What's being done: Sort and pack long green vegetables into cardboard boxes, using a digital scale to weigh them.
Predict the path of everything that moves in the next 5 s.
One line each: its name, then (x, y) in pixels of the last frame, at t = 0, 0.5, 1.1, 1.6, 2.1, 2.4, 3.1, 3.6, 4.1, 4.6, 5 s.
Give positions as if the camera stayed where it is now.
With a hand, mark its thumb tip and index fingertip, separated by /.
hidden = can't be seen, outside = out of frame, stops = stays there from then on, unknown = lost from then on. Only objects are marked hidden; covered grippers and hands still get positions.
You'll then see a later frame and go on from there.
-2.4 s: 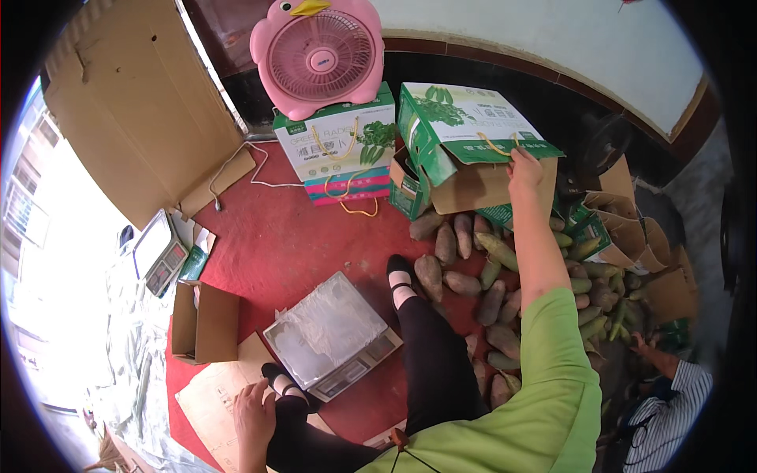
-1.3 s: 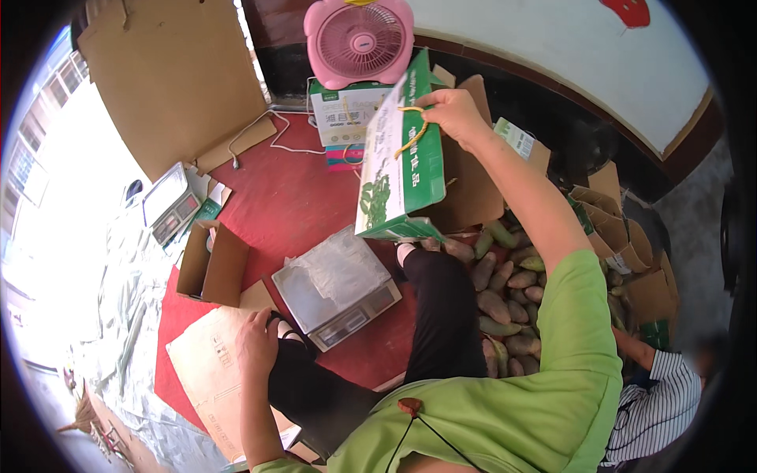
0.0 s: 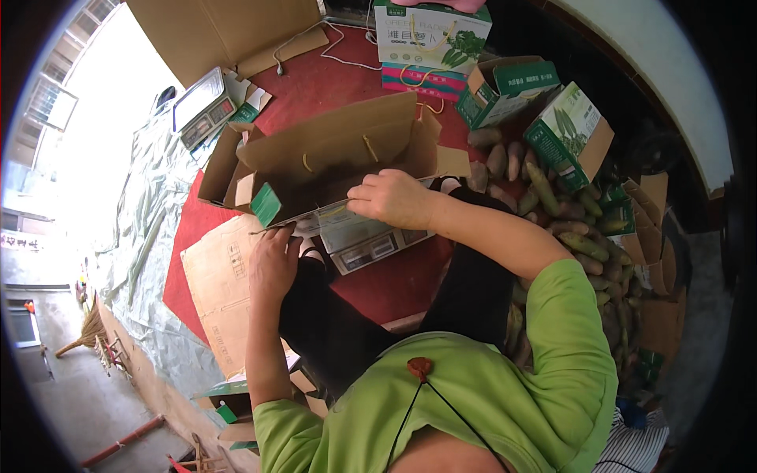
green and white cardboard box with yellow handles: (337, 171) (348, 174) (355, 179) (353, 179) stops
left hand: (296, 238)/(292, 226) (290, 230)/(285, 206) (322, 216)/(323, 212) (310, 185)/(310, 177) (307, 194)/(311, 194) (302, 196)/(304, 198) (330, 227)/(327, 230) (302, 192)/(298, 194) (387, 193)/(384, 196) (367, 180)/(367, 183) (352, 172)/(349, 173)
right hand: (369, 207)/(360, 204) (400, 203)/(387, 197) (450, 188)/(441, 165) (431, 205)/(417, 204) (431, 205)/(418, 200) (429, 202)/(417, 199) (434, 204)/(421, 202) (431, 210)/(419, 208) (435, 215)/(421, 214) (436, 225)/(423, 222) (433, 212)/(420, 210)

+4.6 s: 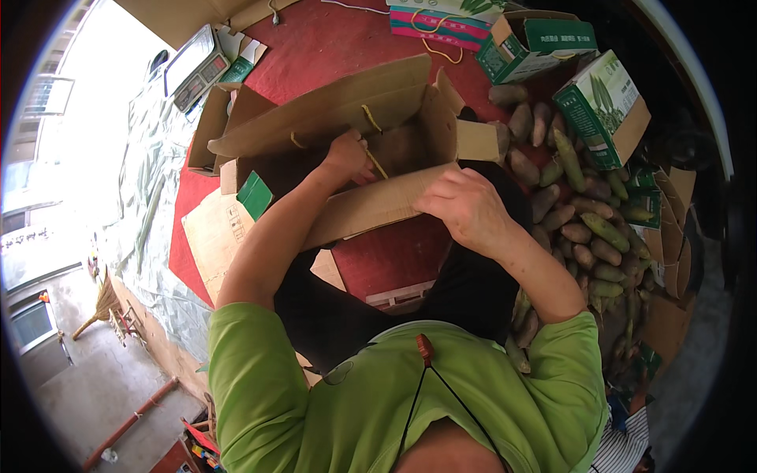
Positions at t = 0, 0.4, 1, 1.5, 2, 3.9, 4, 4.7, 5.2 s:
plump purple-brown radish: hidden hidden hidden (499, 241) (499, 241) (515, 223) (519, 217) (424, 81) (384, 138)
left hand: (366, 143)/(367, 146) (345, 137)/(343, 137) (298, 240)/(298, 210) (288, 247)/(289, 201) (265, 231)/(251, 202) (272, 237)/(278, 219) (271, 239)/(277, 219) (279, 233)/(273, 214) (284, 228)/(284, 219)
right hand: (441, 212)/(425, 208) (439, 196)/(423, 193) (451, 149)/(441, 147) (531, 175)/(528, 165) (539, 293)/(540, 288) (522, 226)/(525, 215) (529, 223)/(530, 210) (432, 101)/(427, 43) (412, 157)/(379, 127)

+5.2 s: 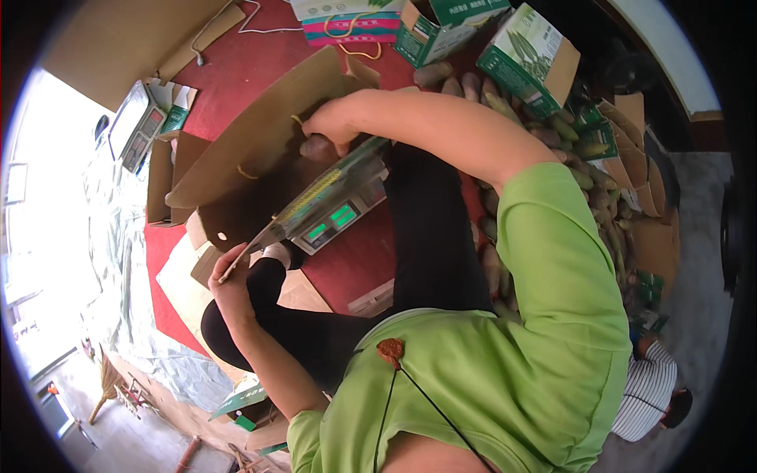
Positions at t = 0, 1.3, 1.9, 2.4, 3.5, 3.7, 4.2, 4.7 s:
green and white cardboard box with yellow handles: (284, 171) (291, 157) (287, 163) (284, 173) (288, 163) (292, 152) (283, 162) (283, 160)
plump purple-brown radish: (319, 147) hidden (332, 156) stops
reddish-brown radish: hidden (464, 240) (468, 218) (457, 87) hidden hidden hidden hidden
left hand: (245, 255)/(243, 246) (241, 250)/(236, 245) (249, 253)/(244, 252) (253, 255)/(249, 251) (240, 249)/(240, 248) (239, 250)/(239, 246) (230, 255)/(226, 241) (231, 257)/(226, 250)
right hand: (347, 156)/(310, 137) (458, 248)/(479, 234) (458, 234)/(475, 214) (457, 112)/(469, 58) (453, 115)/(444, 92) (502, 177)/(502, 163) (496, 240)/(507, 233) (492, 229)/(514, 221)

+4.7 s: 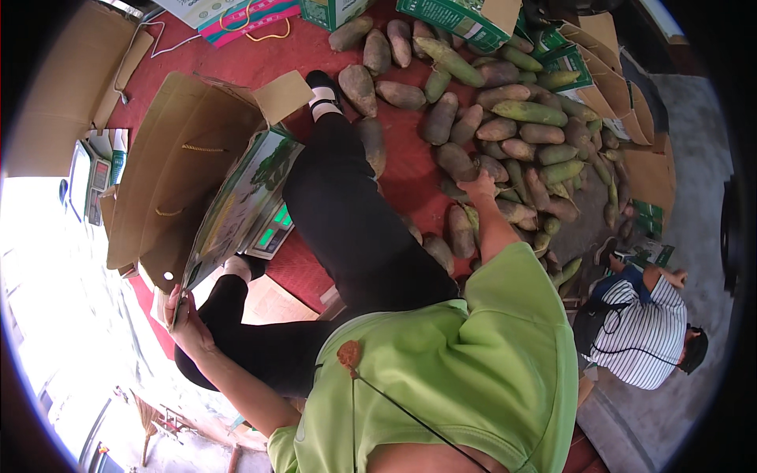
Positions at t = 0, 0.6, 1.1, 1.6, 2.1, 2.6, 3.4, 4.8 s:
green and white cardboard box with yellow handles: (201, 187) (204, 188) (197, 202) (195, 207) (202, 200) (203, 186) (205, 194) (198, 196)
brownish-green radish: (457, 162) (456, 166) (424, 93) (195, 163) (225, 211) stops
long dark purple radish: (440, 118) (440, 118) (440, 118) (440, 118) (440, 118) (440, 118) (438, 114) (361, 71)
left hand: (182, 297)/(176, 292) (190, 292)/(189, 293) (192, 294)/(192, 294) (197, 292)/(193, 291) (190, 294)/(190, 293) (188, 292)/(187, 290) (184, 307)/(187, 307) (192, 292)/(192, 292)
right hand: (458, 186)/(482, 172) (453, 176)/(473, 171) (449, 114)/(445, 99) (192, 176)/(204, 141) (177, 141)/(171, 116) (458, 143)/(462, 138) (423, 127)/(449, 132) (419, 98)/(403, 53)

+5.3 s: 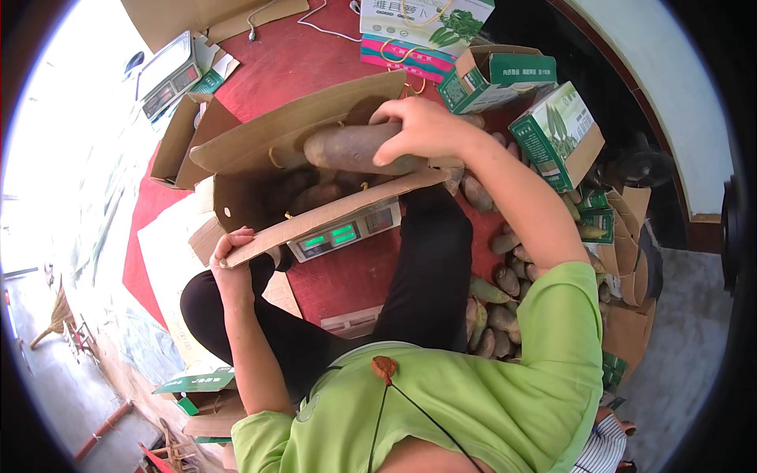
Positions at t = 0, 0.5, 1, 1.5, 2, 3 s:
green and white cardboard box with yellow handles: (317, 168) (316, 166) (312, 162) (316, 166) (313, 165) (294, 154)
long dark purple radish: (364, 149) (370, 164) (358, 170) (372, 172) hidden hidden
left hand: (248, 242)/(251, 242) (246, 241)/(250, 241) (243, 241)/(249, 241) (246, 238)/(249, 239) (236, 238)/(237, 235) (213, 230)/(212, 220)
right hand: (385, 159)/(380, 126) (387, 172)/(382, 146) (389, 174)/(380, 155) (360, 155)/(352, 136) (509, 213)/(509, 200) (473, 340)/(474, 339)

